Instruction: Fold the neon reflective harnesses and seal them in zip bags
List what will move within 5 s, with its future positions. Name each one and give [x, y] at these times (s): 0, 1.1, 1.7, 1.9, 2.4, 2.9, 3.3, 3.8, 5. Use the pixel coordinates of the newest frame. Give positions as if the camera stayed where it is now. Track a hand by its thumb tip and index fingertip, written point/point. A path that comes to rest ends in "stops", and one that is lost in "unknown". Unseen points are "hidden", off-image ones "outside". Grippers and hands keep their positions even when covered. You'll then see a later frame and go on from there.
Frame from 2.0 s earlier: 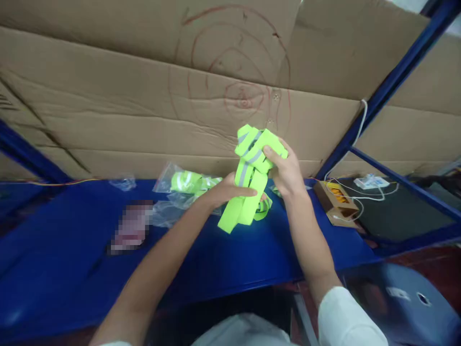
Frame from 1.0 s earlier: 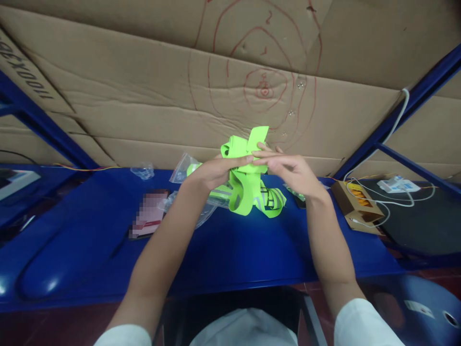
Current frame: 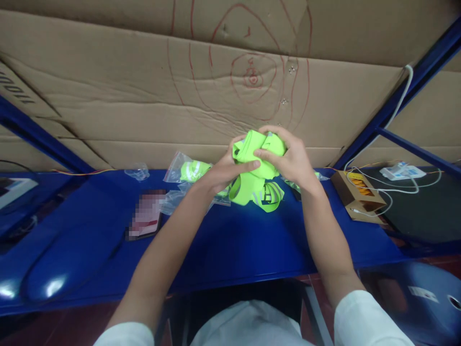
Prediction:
neon reflective harness: [256, 163] [257, 144] [272, 204] [270, 203] [276, 229] [267, 241] [265, 233] [249, 232] [226, 237]
clear zip bag: [175, 202] [175, 202] [189, 213] [217, 223] [235, 218] [228, 227] [223, 223] [221, 224] [219, 229]
left hand: [262, 164]/[257, 144] [229, 132]/[246, 138] [198, 223]/[200, 222] [231, 229]/[230, 230] [252, 228]/[254, 223] [256, 229]/[260, 225] [257, 242]/[261, 235] [243, 226]/[240, 211] [226, 239]/[231, 229]
right hand: [255, 153]/[257, 133] [258, 153]/[264, 128] [278, 196]/[277, 190] [278, 197]/[272, 193] [275, 228]/[278, 214] [262, 237]/[260, 224] [261, 231]/[260, 215] [256, 224]/[260, 218] [230, 264]/[227, 234]

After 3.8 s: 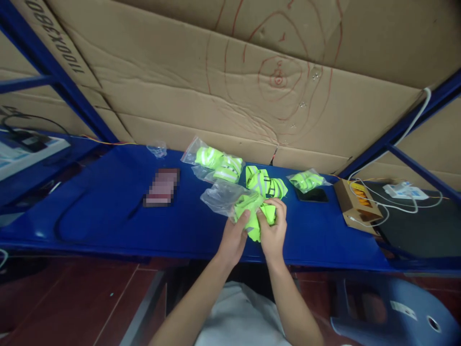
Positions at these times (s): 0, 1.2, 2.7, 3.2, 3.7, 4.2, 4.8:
neon reflective harness: [254, 213] [230, 215] [247, 234] [244, 223] [236, 225] [237, 226] [237, 219]
clear zip bag: [230, 202] [226, 207] [246, 232] [244, 218] [238, 215] stops
left hand: [249, 207]/[247, 195] [231, 218]/[236, 211] [244, 210]/[242, 205] [245, 195]/[244, 195] [244, 193]/[243, 187] [250, 200]/[251, 201] [245, 191]/[245, 196]
right hand: [261, 208]/[264, 204] [234, 237]/[234, 212] [258, 208]/[256, 202] [266, 205]/[260, 203] [258, 217]/[260, 225] [257, 221]/[260, 221] [262, 203]/[263, 205]

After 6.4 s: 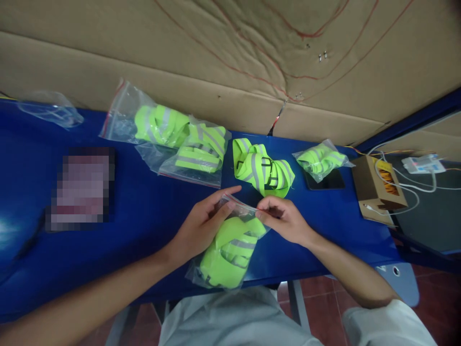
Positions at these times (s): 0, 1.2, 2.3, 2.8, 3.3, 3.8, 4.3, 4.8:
neon reflective harness: [230, 251] [243, 253] [270, 212] [270, 212] [260, 206] [237, 247] stops
clear zip bag: [229, 245] [242, 247] [270, 212] [270, 212] [260, 202] [236, 242] stops
right hand: [255, 213]/[259, 217] [260, 211]/[264, 215] outside outside/[336, 315] [286, 186]/[286, 184] [259, 220]/[258, 218] [260, 211]/[261, 212] [256, 214]/[260, 214]

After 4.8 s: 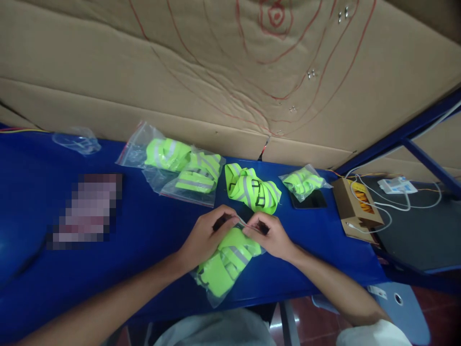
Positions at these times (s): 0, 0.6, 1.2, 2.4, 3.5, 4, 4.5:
neon reflective harness: [228, 260] [229, 256] [229, 263] [227, 259] [230, 265] [217, 239] [273, 194]
clear zip bag: [227, 258] [231, 253] [228, 260] [227, 256] [228, 262] [219, 233] [278, 189]
left hand: [238, 220]/[238, 223] [235, 218]/[234, 221] [240, 227]/[242, 224] [233, 219]/[236, 207] [230, 222]/[233, 226] [208, 199]/[216, 192] [207, 210]/[211, 198]
right hand: [244, 231]/[248, 232] [323, 203]/[310, 175] [244, 230]/[242, 230] [245, 226]/[244, 225] [244, 230]/[243, 229] [271, 225]/[268, 222] [305, 196]/[298, 186]

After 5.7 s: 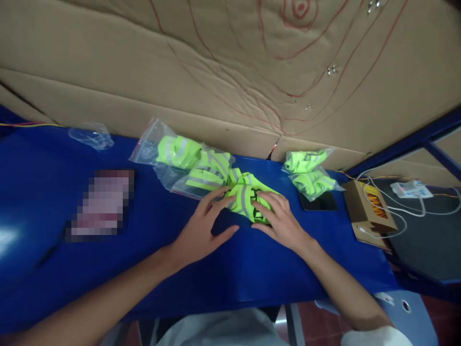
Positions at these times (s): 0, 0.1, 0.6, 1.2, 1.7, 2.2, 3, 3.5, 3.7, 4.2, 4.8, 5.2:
neon reflective harness: [249, 196] [250, 196] [254, 208] [255, 215] [248, 217] [248, 214] [264, 207] [262, 203] [262, 199] [254, 203] [258, 199] [255, 203]
left hand: [233, 223]/[234, 197] [233, 221]/[237, 193] [238, 210]/[259, 191] [236, 246]/[246, 233] [242, 245]/[240, 222] [241, 258]/[236, 243] [227, 229]/[237, 224] [223, 238]/[223, 228] [236, 234]/[259, 222] [223, 222]/[232, 212] [249, 220]/[246, 213] [243, 220]/[242, 210]
right hand: [253, 226]/[250, 203] [253, 227]/[248, 212] [259, 219]/[262, 192] [278, 240]/[271, 230] [258, 242]/[262, 222] [261, 247]/[258, 235] [289, 204]/[285, 206] [319, 203]/[324, 192] [267, 231]/[254, 220] [262, 225]/[261, 208] [259, 226]/[259, 210] [255, 234]/[258, 208]

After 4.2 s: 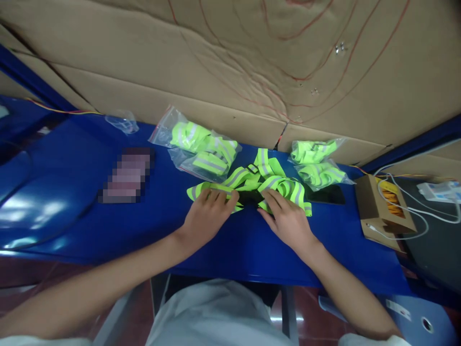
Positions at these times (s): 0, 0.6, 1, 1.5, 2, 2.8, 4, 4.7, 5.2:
neon reflective harness: [254, 186] [258, 184] [255, 187] [256, 191] [279, 175] [249, 150] [258, 177] [269, 163] [255, 163]
left hand: [223, 201]/[233, 194] [248, 202]/[246, 196] [243, 203]/[243, 193] [255, 154]/[263, 147] [271, 190]/[285, 135] unknown
right hand: [261, 209]/[260, 193] [258, 210]/[259, 195] [253, 216]/[257, 191] [276, 179]/[281, 119] [356, 126]/[358, 113] [289, 159]/[272, 86] [295, 138]/[284, 108] [293, 125]/[282, 105] [282, 137]/[271, 105]

